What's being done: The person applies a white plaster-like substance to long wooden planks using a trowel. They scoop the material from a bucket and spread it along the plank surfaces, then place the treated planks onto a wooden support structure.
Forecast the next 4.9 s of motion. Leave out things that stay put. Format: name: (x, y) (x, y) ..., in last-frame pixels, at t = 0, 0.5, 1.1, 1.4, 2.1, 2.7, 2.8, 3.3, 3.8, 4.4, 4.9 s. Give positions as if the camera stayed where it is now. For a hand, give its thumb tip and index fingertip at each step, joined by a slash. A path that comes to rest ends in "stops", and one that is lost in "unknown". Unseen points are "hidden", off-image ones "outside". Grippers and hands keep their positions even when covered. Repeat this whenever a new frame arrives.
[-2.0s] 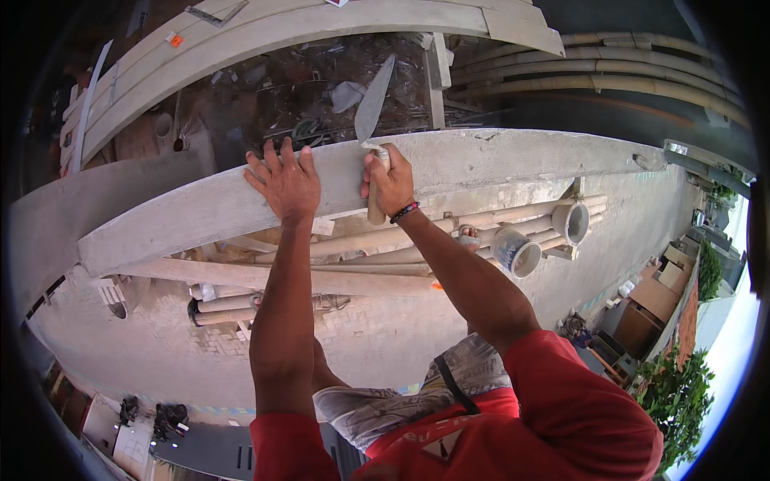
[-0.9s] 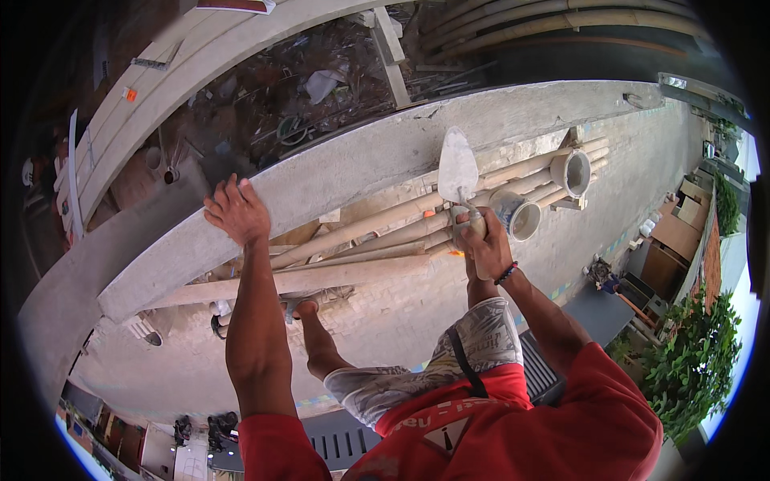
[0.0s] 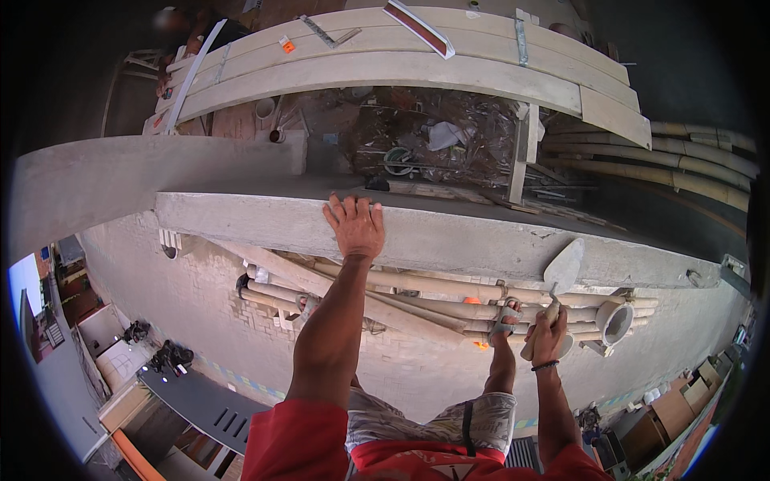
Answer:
pointed trowel with wooden handle: (558, 280) (477, 289) (516, 344) (547, 365) (550, 357) stops
long pale wooden plank: (337, 292) (337, 292) (337, 292) (337, 292) (337, 292) (365, 306) (360, 309) (360, 317) (358, 317) (340, 303) (358, 327)
left hand: (378, 206)/(366, 201) (390, 201)/(373, 196) (362, 204)/(345, 197) (348, 200)/(332, 194) (352, 196)/(339, 192) (376, 201)/(361, 195) (371, 203)/(356, 197) (374, 205)/(365, 200) (377, 206)/(359, 197) (382, 202)/(365, 193) (372, 201)/(358, 194)
right hand: (540, 316)/(550, 304) (489, 333)/(497, 309) (507, 376)/(519, 356) (531, 385)/(539, 379) (553, 370)/(558, 370) (446, 321)/(447, 313) (432, 325)/(434, 316) (400, 322)/(399, 314) (394, 327)/(398, 319) (393, 330)/(404, 322) (392, 330)/(408, 330)

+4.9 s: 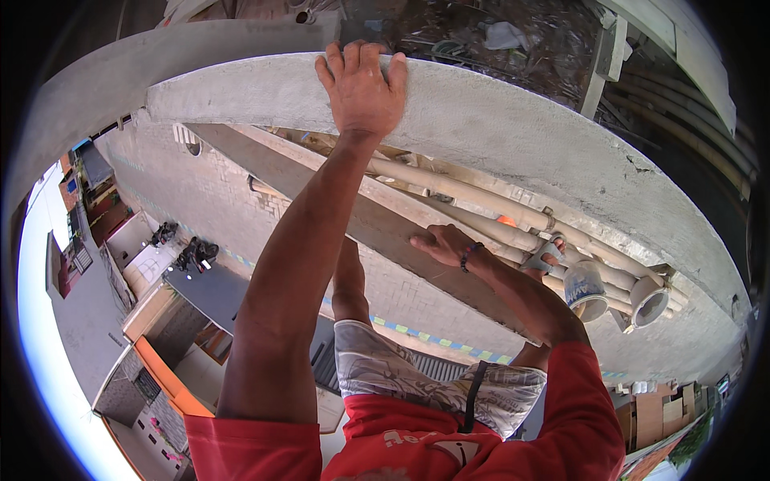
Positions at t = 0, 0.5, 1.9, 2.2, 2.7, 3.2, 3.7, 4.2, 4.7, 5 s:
long pale wooden plank: (379, 228) (399, 232) (451, 312) (431, 321) (432, 305) (453, 282) (486, 253) (499, 243) (511, 242) (526, 248)
left hand: (399, 59)/(380, 51) (390, 66)/(369, 55) (382, 65)/(361, 56) (395, 61)/(372, 53) (402, 54)/(376, 46) (393, 43)/(364, 30) (358, 44)/(339, 42) (326, 38)/(306, 20) (294, 97)/(259, 86) (443, 227)/(438, 197)
right hand: (413, 243)/(433, 245) (456, 255)/(477, 251) (541, 329)/(546, 298) (541, 327)/(540, 290) (561, 314)/(576, 297) (560, 298)/(575, 290) (561, 261)/(565, 253) (556, 251)/(558, 247) (559, 246)/(565, 242) (555, 250)/(564, 245)

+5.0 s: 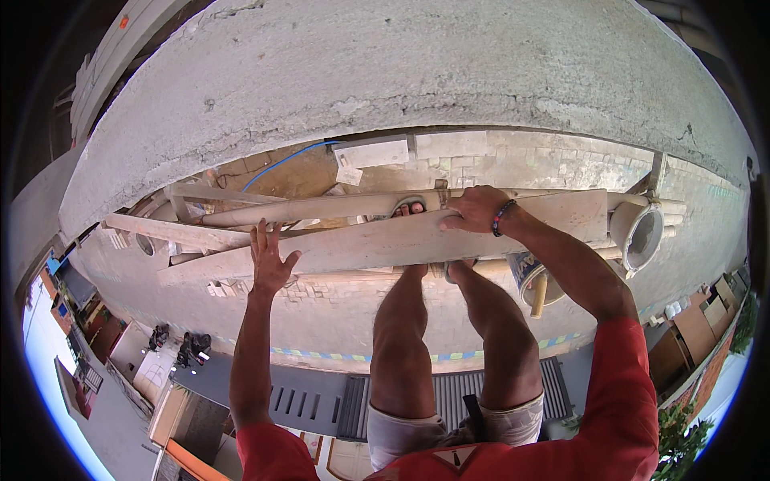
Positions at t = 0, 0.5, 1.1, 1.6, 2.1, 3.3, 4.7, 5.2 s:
pointed trowel with wooden handle: (540, 290) (540, 290) (540, 290) (540, 290) (540, 290) (534, 276) (739, 150) (727, 129)
long pale wooden plank: (385, 243) (416, 270) (655, 361) (283, 57) outside (564, 17) (570, 32) (575, 27)
left hand: (299, 254)/(278, 224) (307, 278)/(286, 269) (321, 378)/(224, 345) (636, 16)/outside outside outside outside outside
right hand: (444, 227)/(463, 215) (506, 261)/(519, 237) unknown

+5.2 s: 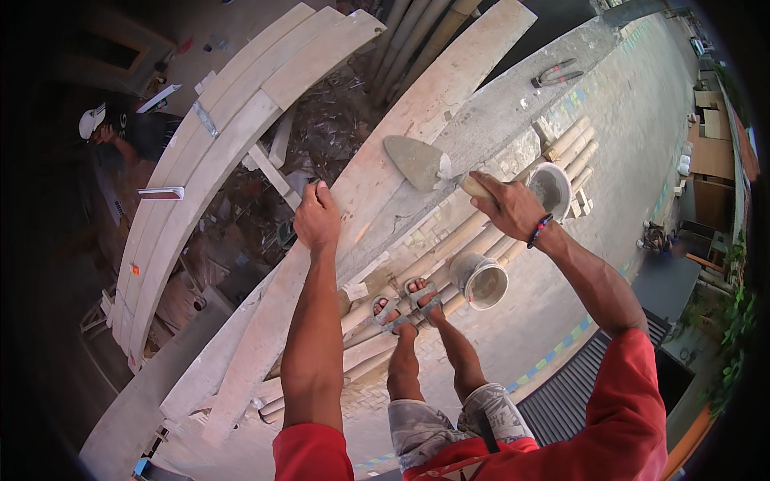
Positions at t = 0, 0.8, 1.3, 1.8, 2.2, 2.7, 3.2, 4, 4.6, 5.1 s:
pointed trowel with wooden handle: (433, 167) (493, 79) (515, 50) (556, 42) (540, 40) (425, 188) (433, 155) (372, 102) (373, 100) (438, 108)
long pale wooden plank: (343, 210) (350, 201) (355, 199) (363, 191) (347, 209) (343, 219) (333, 237) (302, 276) (300, 272) (305, 249)
left hand: (322, 183)/(318, 193) (323, 187)/(317, 198) (322, 188)/(317, 198) (324, 188)/(319, 200) (325, 187)/(320, 200) (328, 183)/(324, 194) (324, 179)/(323, 182) (311, 211)/(301, 207) (279, 358)/(253, 329) (295, 315)/(268, 285)
right hand: (481, 194)/(480, 169) (515, 109)/(516, 101) (537, 68)/(535, 71) (552, 49)/(553, 58) (552, 54)/(552, 62) (488, 223)/(466, 186) (476, 206)/(462, 170) (395, 149)/(397, 119) (401, 143)/(404, 116) (469, 155)/(472, 122)

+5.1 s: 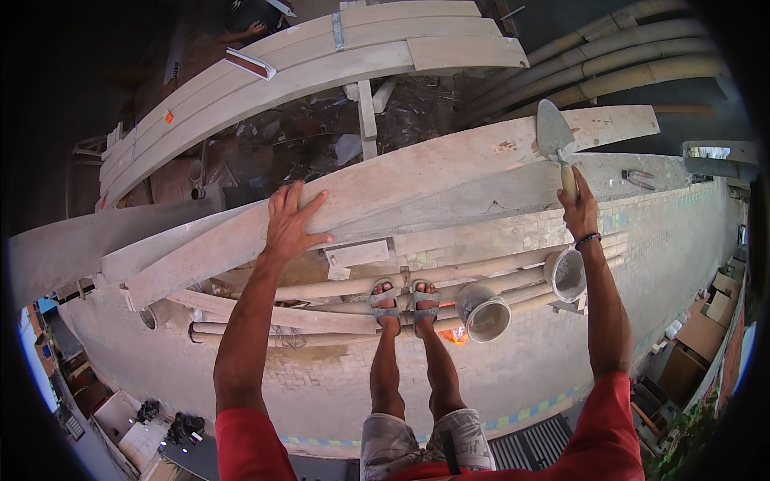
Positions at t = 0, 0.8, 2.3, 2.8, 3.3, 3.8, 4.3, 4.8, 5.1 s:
pointed trowel with wooden handle: (558, 144) (462, 202) (369, 232) (399, 206) (400, 195) (356, 226) (402, 214) (352, 239) (514, 189)
long pale wooden plank: (391, 180) (376, 185) (333, 204) (326, 208) (325, 208) (329, 207) (332, 207) (340, 204) (346, 203)
left hand: (329, 240)/(325, 194) (318, 209)/(305, 178) (298, 210)/(278, 188) (301, 210)/(282, 189) (294, 208)/(285, 189) unknown
right hand: (563, 192)/(576, 170) (492, 257)/(498, 221) (415, 283)/(413, 242) (421, 274)/(423, 233) (411, 269)/(414, 228) (387, 291)/(379, 251) (429, 275)/(430, 237) (397, 290)/(391, 250) (509, 252)/(523, 224)

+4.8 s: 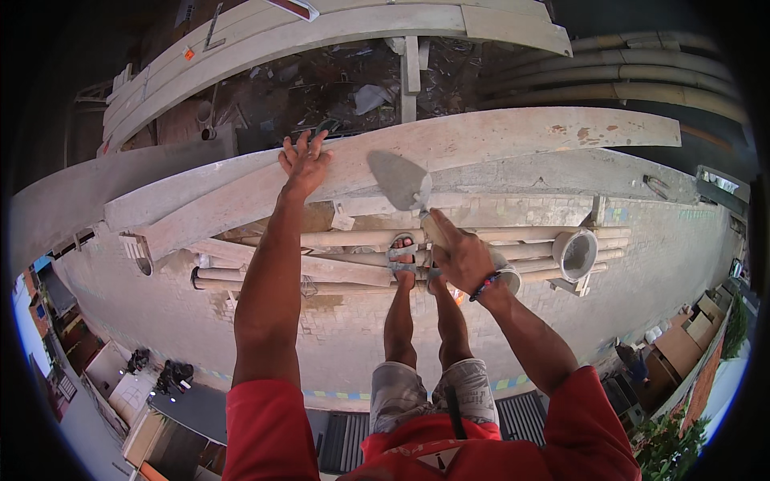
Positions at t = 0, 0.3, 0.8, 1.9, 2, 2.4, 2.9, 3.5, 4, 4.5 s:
pointed trowel with wooden handle: (409, 191) (558, 170) (570, 170) (551, 119) (551, 120) (553, 121) (601, 161) (624, 181) (546, 208) (488, 186)
long pale wooden plank: (385, 154) (391, 154) (388, 151) (442, 143) (446, 143) (454, 142) (496, 164) (453, 160) (427, 161) (395, 163)
left hand: (332, 154)/(325, 132) (327, 157)/(321, 135) (330, 154)/(323, 133) (329, 206)/(332, 152) (329, 206)/(333, 155) (329, 218)/(334, 176) (350, 216)/(362, 181) (458, 194)/(475, 153) (286, 143)/(254, 133) (257, 167)/(230, 159)
right hand: (447, 246)/(446, 207) (546, 225)/(560, 203) (560, 221)/(572, 200) (517, 147)/(525, 148) (516, 147)/(524, 148) (515, 149)/(522, 148) (561, 181)/(565, 177) (600, 190)/(602, 194) (541, 258)/(553, 234) (486, 251)/(497, 218)

